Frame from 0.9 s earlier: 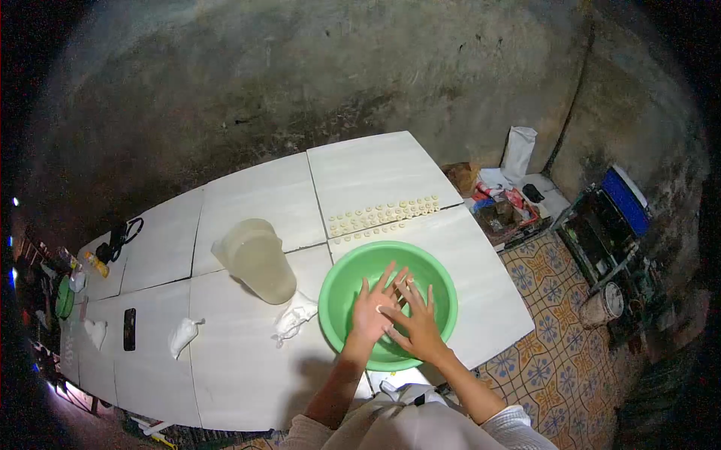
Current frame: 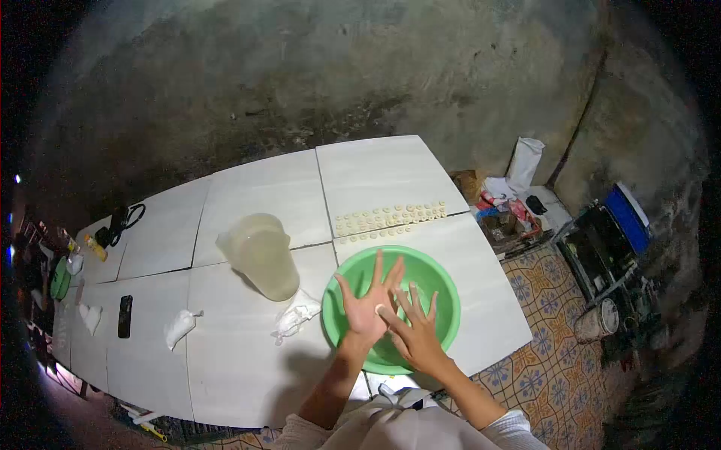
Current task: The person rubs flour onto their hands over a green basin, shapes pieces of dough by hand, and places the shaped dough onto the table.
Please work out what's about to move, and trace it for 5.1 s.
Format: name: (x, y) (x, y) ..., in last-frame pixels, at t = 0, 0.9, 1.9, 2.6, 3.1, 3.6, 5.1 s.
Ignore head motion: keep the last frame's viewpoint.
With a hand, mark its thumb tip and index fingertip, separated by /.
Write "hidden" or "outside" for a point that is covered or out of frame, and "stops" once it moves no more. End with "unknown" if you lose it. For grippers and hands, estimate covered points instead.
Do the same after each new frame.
small piece of dough: (380, 308) (381, 316) (392, 317) (390, 315) (415, 303) (411, 305) (414, 309)
left hand: (331, 274)/(382, 250) (335, 279)/(387, 260) (344, 280)/(394, 263) (355, 279)/(407, 269) (406, 303)/(412, 298) (407, 305)/(408, 301) (404, 307)/(411, 307)
right hand: (391, 329)/(380, 310) (407, 325)/(383, 315) (410, 325)/(393, 315) (408, 324)/(396, 316) (429, 300)/(417, 299) (418, 304)/(417, 301) (415, 312)/(418, 305)

